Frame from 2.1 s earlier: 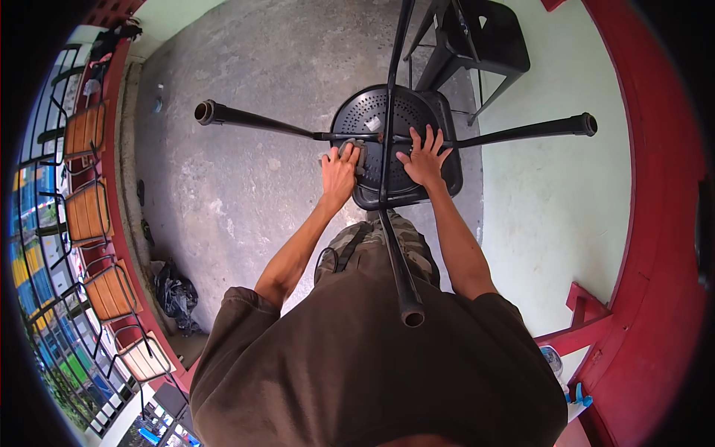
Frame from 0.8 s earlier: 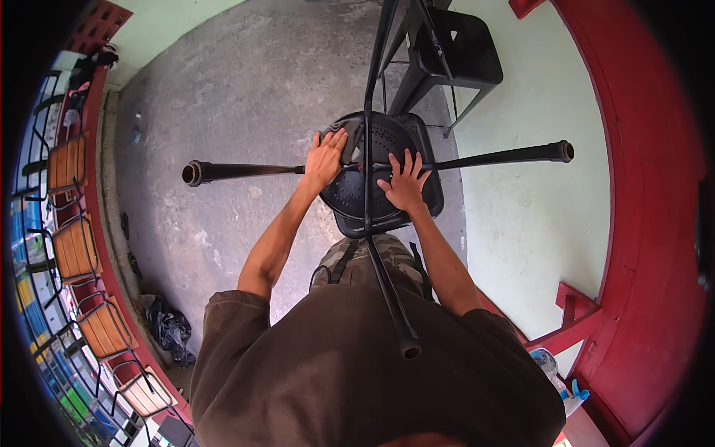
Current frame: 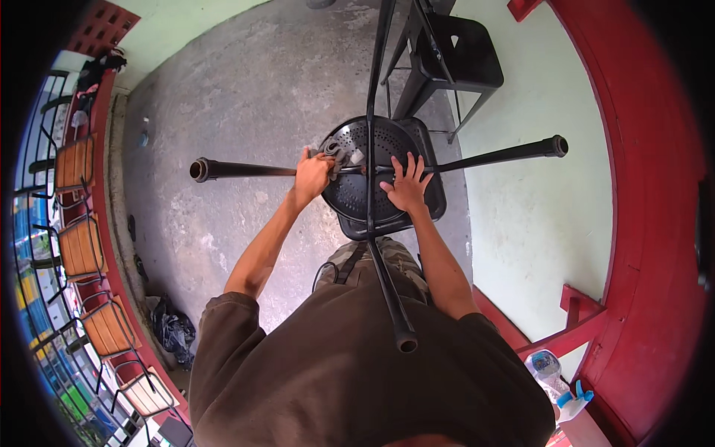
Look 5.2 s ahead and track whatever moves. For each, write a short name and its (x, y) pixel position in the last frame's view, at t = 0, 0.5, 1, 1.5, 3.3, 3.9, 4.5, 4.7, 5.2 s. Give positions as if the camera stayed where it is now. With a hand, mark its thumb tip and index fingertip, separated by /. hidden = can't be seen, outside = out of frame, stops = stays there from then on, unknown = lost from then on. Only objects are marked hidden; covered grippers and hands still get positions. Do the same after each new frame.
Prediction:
round black perforated metal stool: (370, 169) (370, 169) (370, 169) (370, 169) (370, 169) (370, 169) (364, 169) (354, 177) (278, 167)
dark gray cleaning cloth: (333, 156) (381, 130) (375, 148) (390, 141) (379, 174) (375, 202) (374, 197) (366, 199) (273, 116)
left hand: (323, 174)/(330, 167) (380, 144)/(386, 127) (368, 175)/(378, 157) (391, 166)/(404, 149) (362, 200)/(372, 188) (360, 225)/(372, 220) (357, 222)/(374, 219) (352, 220)/(364, 222) (280, 141)/(276, 125)
right hand: (380, 185)/(393, 157) (378, 188)/(393, 158) (376, 186)/(401, 159) (377, 186)/(406, 160) (404, 185)/(405, 158) (403, 184)/(405, 158) (407, 184)/(405, 158) (404, 189)/(400, 164) (359, 196)/(360, 186)

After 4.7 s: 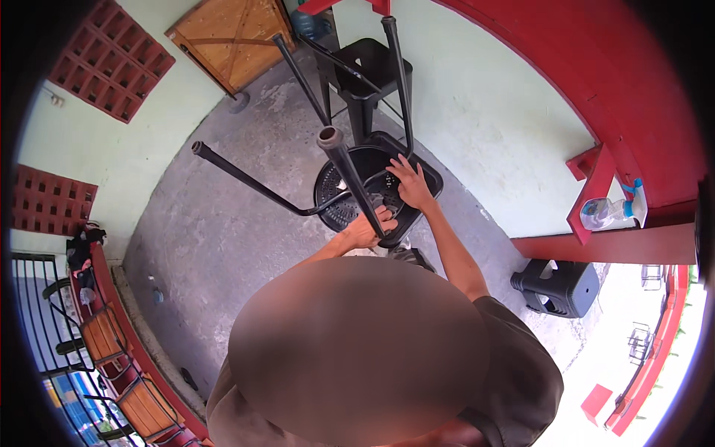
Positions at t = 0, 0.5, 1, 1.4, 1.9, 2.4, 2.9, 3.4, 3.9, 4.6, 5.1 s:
round black perforated metal stool: (362, 194) (307, 197) (250, 228) (234, 213) (334, 132) (372, 135) (385, 174) (385, 182) stops
dark gray cleaning cloth: (381, 209) (282, 167) (171, 233) (139, 221) (221, 172) (283, 146) (286, 190) (349, 202) (365, 183) (358, 205) (349, 164)
left hand: (381, 233)/(391, 227) (297, 183)/(287, 172) (182, 233)/(176, 227) (146, 232)/(141, 221) (223, 90)/(245, 82) (288, 101)/(303, 107) (294, 181)/(290, 172) (345, 198)/(347, 195) (377, 202)/(379, 178) (369, 227)/(369, 203) (352, 181)/(353, 158)
right hand: (403, 187)/(388, 170) (374, 208)/(370, 203) (333, 224)/(294, 231) (369, 178)/(328, 169) (461, 142)/(439, 128) (455, 143)/(447, 136) (431, 185)/(421, 177) (415, 198)/(414, 204) (411, 203)/(421, 183) (418, 206)/(420, 189) (414, 206)/(415, 189)

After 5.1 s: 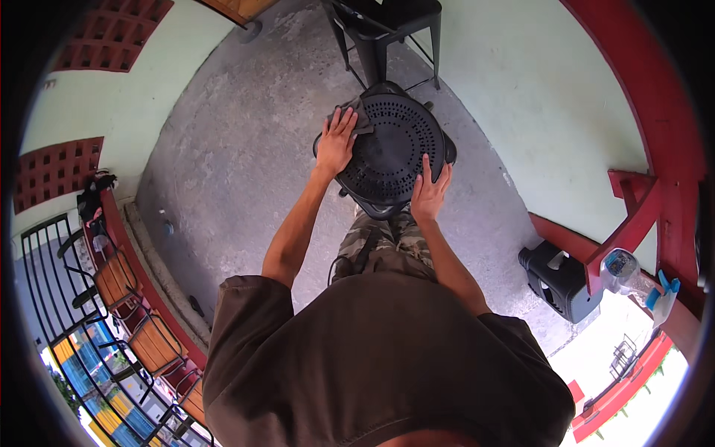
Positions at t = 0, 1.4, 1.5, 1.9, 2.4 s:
dark gray cleaning cloth: (351, 118) (379, 105) (410, 146) (400, 100) (428, 133)
left hand: (353, 137)/(356, 112) (389, 128)/(396, 107) (413, 173)/(426, 152) (405, 120)/(417, 101) (422, 151)/(440, 135)
right hand: (420, 176)/(424, 156) (423, 187)/(444, 161) (426, 190)/(448, 163) (430, 196)/(446, 173) (429, 200)/(432, 192)

